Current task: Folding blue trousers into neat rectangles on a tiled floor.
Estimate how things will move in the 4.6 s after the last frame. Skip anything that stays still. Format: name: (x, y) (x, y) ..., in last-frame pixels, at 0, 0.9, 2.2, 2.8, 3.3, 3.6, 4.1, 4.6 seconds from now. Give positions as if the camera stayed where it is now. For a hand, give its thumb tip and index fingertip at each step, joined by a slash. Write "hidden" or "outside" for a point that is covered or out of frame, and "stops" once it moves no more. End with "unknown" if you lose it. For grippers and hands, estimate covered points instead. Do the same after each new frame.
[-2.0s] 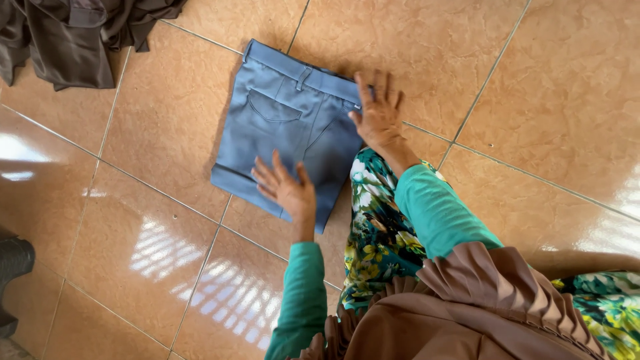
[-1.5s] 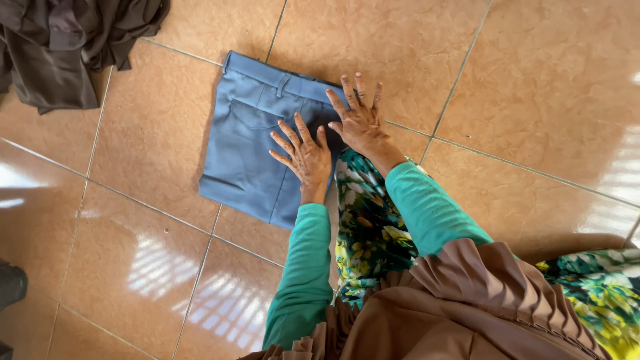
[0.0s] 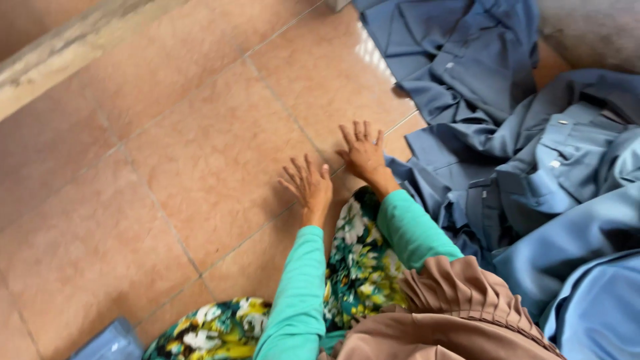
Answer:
blue trousers: (465, 65) (420, 88) (408, 86) (347, 132) (328, 138) (326, 136) (312, 140) (306, 144)
left hand: (325, 168)/(307, 156) (344, 121)/(334, 119) (308, 86)/(303, 77) (253, 206)/(252, 208) (246, 194)/(241, 205) (250, 184)/(232, 193) (219, 190)/(197, 194) (211, 197)/(191, 203)
right hand: (338, 153)/(341, 126) (394, 148)/(391, 138) unknown

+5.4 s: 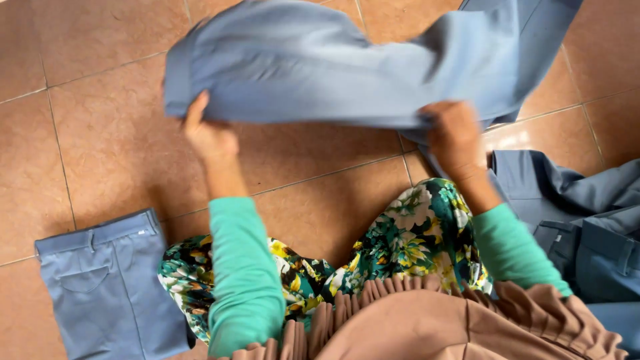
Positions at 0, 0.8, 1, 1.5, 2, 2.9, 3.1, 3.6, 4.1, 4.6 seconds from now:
blue trousers: (370, 80) (335, 125) (330, 121) (305, 125) (301, 123) (301, 126) (301, 130) (307, 127) (323, 124) (290, 101)
left hand: (203, 87)/(195, 82) (257, 174)/(272, 174) (214, 175)/(225, 170) (232, 168)/(225, 182) (277, 167)/(272, 174) (245, 182)/(244, 180) (269, 187)/(269, 189) (273, 171)/(274, 182) (311, 153)/(311, 163) (218, 116)/(204, 109)
right hand: (434, 116)/(422, 114) (306, 193)/(298, 184) (321, 185)/(313, 177) (362, 152)/(358, 142) (464, 130)/(499, 113) (463, 66)/(476, 51) (463, 103)/(477, 91) (470, 114)/(483, 113) (515, 167)/(536, 145) (459, 105)/(465, 86)

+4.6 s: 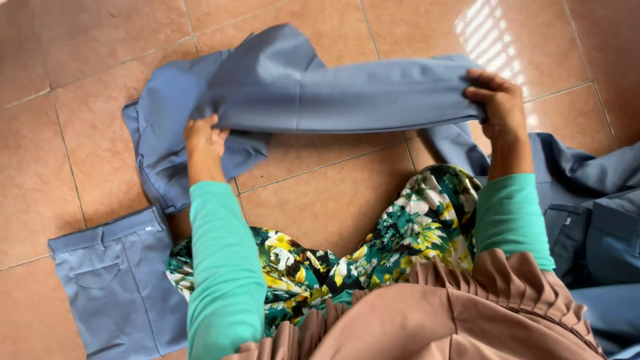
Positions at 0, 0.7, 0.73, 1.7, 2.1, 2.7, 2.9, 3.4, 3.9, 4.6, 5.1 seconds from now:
blue trousers: (290, 95) (278, 93) (279, 105) (291, 125) (294, 123) (293, 123) (294, 123) (290, 126) (318, 122) (305, 129) (304, 130)
left hand: (219, 113)/(205, 107) (183, 150)/(177, 147) (201, 154)/(184, 157) (312, 174)/(312, 161) (311, 174)/(311, 162) (311, 174)/(311, 161) (311, 173)/(311, 160) (311, 174)/(308, 160) (376, 163)/(365, 151) (323, 141)/(325, 126) (342, 150)/(331, 124)
right hand: (467, 91)/(473, 71) (439, 99)/(443, 79) (435, 110)/(439, 92) (444, 131)/(456, 123) (442, 126)/(458, 117) (437, 123)/(451, 115) (444, 117)/(456, 117) (438, 130)/(455, 125) (529, 66)/(519, 51) (328, 122)/(327, 97) (334, 133)/(334, 111)

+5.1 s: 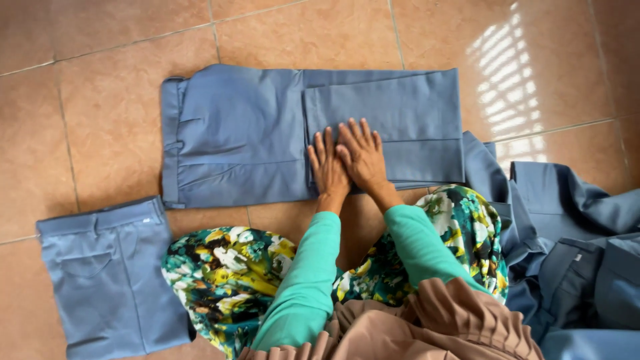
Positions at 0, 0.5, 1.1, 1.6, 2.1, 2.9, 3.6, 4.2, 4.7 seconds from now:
blue trousers: (315, 135) (292, 151) (275, 146) (294, 148) (312, 145) (301, 149) (297, 151) (297, 146) (300, 144)
left hand: (350, 160)/(343, 132) (319, 177)/(307, 156) (303, 174)/(291, 154) (326, 172)/(310, 150) (346, 153)/(353, 145) (248, 187)/(230, 173) (274, 180)/(263, 159) stops
right hand: (345, 142)/(348, 121) (374, 138)/(387, 119) (387, 129)/(403, 108) (422, 134)/(431, 127) (353, 126)/(357, 108) (343, 201)/(341, 174) (314, 163)/(317, 141) (340, 113)/(348, 93) (334, 185)/(335, 163)

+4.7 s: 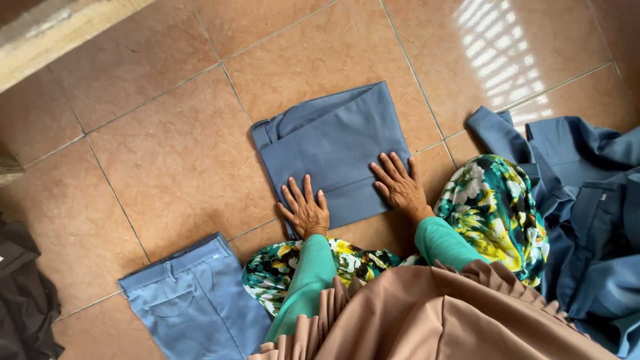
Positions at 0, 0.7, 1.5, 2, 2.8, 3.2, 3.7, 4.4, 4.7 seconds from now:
blue trousers: (335, 155) (356, 158) (322, 170) (337, 157) (335, 179) (332, 182) (171, 304) (206, 316) (203, 320)
left hand: (320, 190)/(306, 174) (332, 203)/(311, 204) (354, 196)/(338, 169) (342, 204)/(343, 204) (349, 229)/(330, 224) (331, 234)/(316, 223) (208, 357)/(198, 356) (245, 355)/outside (214, 300)/(184, 313)
right hand: (374, 184)/(370, 164) (391, 214)/(388, 166) (371, 205)/(373, 189) (370, 208)/(371, 192) (385, 135)/(405, 125) (385, 138)/(402, 119) (216, 201)/(212, 183) (226, 251)/(213, 233) (223, 263)/(195, 252)

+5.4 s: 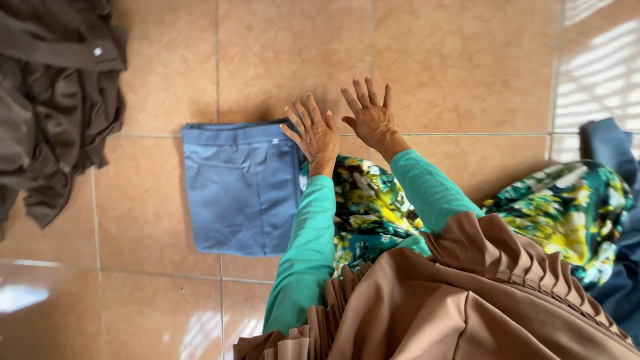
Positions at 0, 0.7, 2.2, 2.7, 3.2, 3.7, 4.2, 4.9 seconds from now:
blue trousers: hidden hidden outside outside outside outside outside (631, 171)
left hand: (326, 112)/(306, 96) (454, 108)/(442, 82) outside outside (607, 116)/(599, 113) (578, 128)/(559, 127) (509, 77)/(481, 67) (465, 66)/(441, 82)
right hand: (342, 121)/(341, 90) (463, 115)/(481, 88) outside (626, 208)/outside outside outside (586, 144)/(582, 132) (520, 155)/(526, 130)

